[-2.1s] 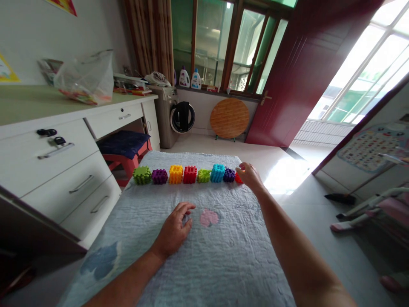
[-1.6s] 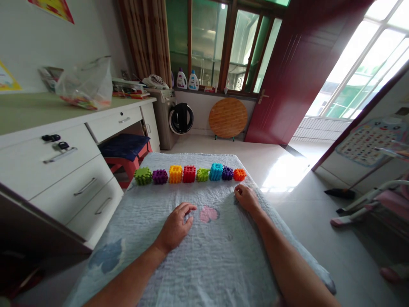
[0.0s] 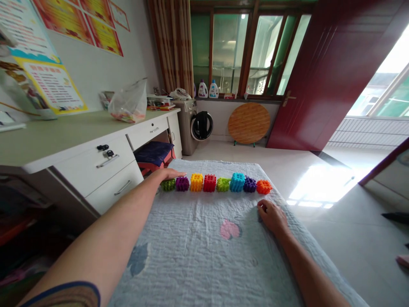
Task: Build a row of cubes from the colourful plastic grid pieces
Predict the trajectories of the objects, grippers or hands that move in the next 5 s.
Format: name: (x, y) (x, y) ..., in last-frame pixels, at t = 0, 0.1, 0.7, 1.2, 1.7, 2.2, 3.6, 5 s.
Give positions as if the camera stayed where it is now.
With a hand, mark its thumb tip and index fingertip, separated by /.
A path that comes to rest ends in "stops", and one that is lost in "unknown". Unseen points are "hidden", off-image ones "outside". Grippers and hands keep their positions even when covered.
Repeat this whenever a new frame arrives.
stack of green grid pieces: (168, 184) (169, 186) (181, 202) (199, 226) (199, 226) (199, 226) hidden hidden
stack of purple grid pieces: (182, 183) (184, 186) (200, 212) (223, 235) stops
stack of yellow grid pieces: (197, 182) (197, 182) (197, 182) (202, 179) (199, 190) (212, 219) (201, 200) (201, 200)
stack of red grid pieces: (210, 183) (210, 183) (210, 183) (210, 183) (215, 185) (215, 188) (214, 207) (213, 207)
stack of orange grid pieces: (264, 187) (264, 187) (264, 187) (264, 187) (264, 187) (264, 187) (260, 190) (231, 218)
right hand: (260, 207)/(258, 208) (260, 208)/(258, 208) (259, 207)/(258, 207) (260, 208)/(258, 208) (260, 208)/(258, 208) (260, 208)/(258, 208) (261, 184)/(262, 187) (233, 175)/(240, 184)

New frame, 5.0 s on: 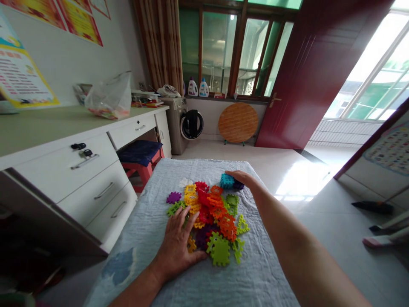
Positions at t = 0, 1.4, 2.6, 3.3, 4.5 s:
stack of light blue grid pieces: (227, 181) (212, 217) (208, 208) hidden hidden
stack of dark purple grid pieces: (238, 184) (226, 211) hidden hidden hidden
pile of colourful grid pieces: (210, 220) (205, 223) (207, 226) stops
left hand: (204, 253)/(199, 213) (193, 230)/(183, 202) (190, 201)/(189, 186) (208, 217)/(204, 183) (196, 275)/(191, 217)
right hand: (223, 173)/(230, 181) (234, 223)/(219, 202) (218, 197)/(215, 188) (210, 186)/(210, 182) (234, 265)/(230, 208)

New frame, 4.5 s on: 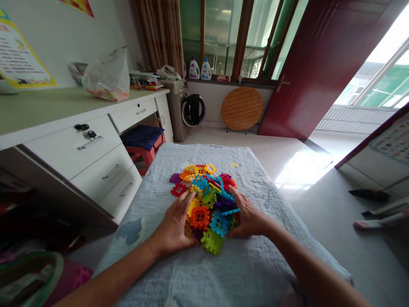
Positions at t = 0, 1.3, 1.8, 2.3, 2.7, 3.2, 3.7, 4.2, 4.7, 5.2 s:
left hand: (197, 241)/(193, 193) (198, 188)/(197, 176) (194, 157)/(196, 164) (200, 187)/(199, 166) (207, 178)/(203, 165) (186, 171)/(184, 175) (174, 181)/(172, 178) (178, 178)/(175, 175) stops
right hand: (231, 235)/(230, 187) (222, 181)/(233, 191) (215, 170)/(215, 167) (211, 193)/(214, 167) (216, 179)/(219, 167) (236, 177)/(235, 173) (244, 178)/(241, 173) (245, 176)/(243, 171) stops

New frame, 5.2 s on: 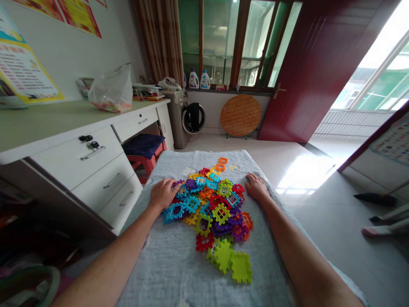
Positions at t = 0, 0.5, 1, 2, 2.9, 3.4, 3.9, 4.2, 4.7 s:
left hand: (179, 185)/(177, 182) (179, 185)/(177, 183) (180, 187)/(178, 184) (179, 187)/(177, 185) (177, 183)/(176, 182) (155, 184)/(152, 180) (157, 185)/(157, 179) (157, 184)/(161, 177) (158, 182)/(162, 176)
right hand: (246, 182)/(246, 177) (246, 183)/(246, 177) (249, 187)/(249, 180) (250, 189)/(249, 183) (217, 166)/(220, 163) (223, 176)/(223, 176) (224, 179)/(224, 179) (227, 178)/(225, 179) (228, 178)/(227, 179)

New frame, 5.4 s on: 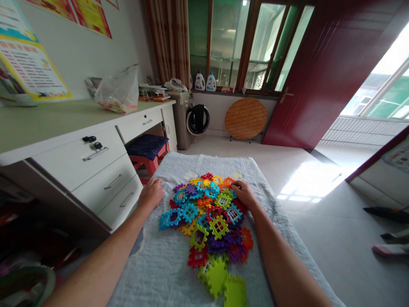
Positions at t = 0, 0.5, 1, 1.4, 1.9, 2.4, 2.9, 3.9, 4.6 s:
pile of colourful grid pieces: (208, 217) (208, 217) (208, 219) (209, 222) (207, 223) (201, 231) (199, 232) (202, 240) (204, 239)
left hand: (159, 187)/(165, 181) (167, 186)/(170, 180) (188, 200)/(187, 190) (184, 197)/(184, 189) (180, 193)/(182, 187) (176, 191)/(178, 190) (177, 193)/(177, 188) (195, 220)/(197, 215) (198, 217)/(201, 209)
right hand: (232, 186)/(230, 186) (234, 187)/(231, 187) (230, 190)/(228, 190) (225, 182)/(224, 182) (193, 194)/(196, 182) (185, 207)/(179, 202) (184, 196)/(183, 186) (222, 224)/(213, 215) (244, 200)/(241, 200)

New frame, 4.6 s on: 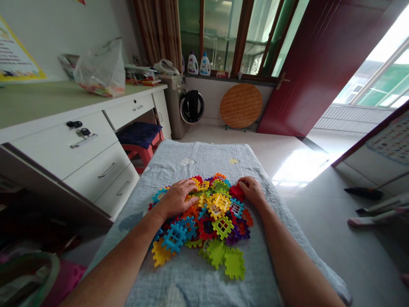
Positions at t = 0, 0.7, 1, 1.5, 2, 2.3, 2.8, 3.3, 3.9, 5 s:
left hand: (197, 199)/(200, 192) (197, 197)/(201, 189) (198, 196)/(201, 189) (198, 197)/(201, 190) (199, 198)/(202, 190) (198, 198)/(201, 190) (196, 194)/(200, 189) (190, 187)/(193, 187) (192, 183)/(196, 183) (172, 189)/(172, 186)
right hand: (240, 182)/(238, 183) (225, 195)/(222, 187) (220, 209)/(219, 194) (229, 184)/(232, 184) (219, 196)/(221, 193) (218, 206)/(214, 195) (226, 192)/(224, 191) (217, 202)/(213, 191) (205, 206)/(203, 187) (234, 181)/(231, 180)

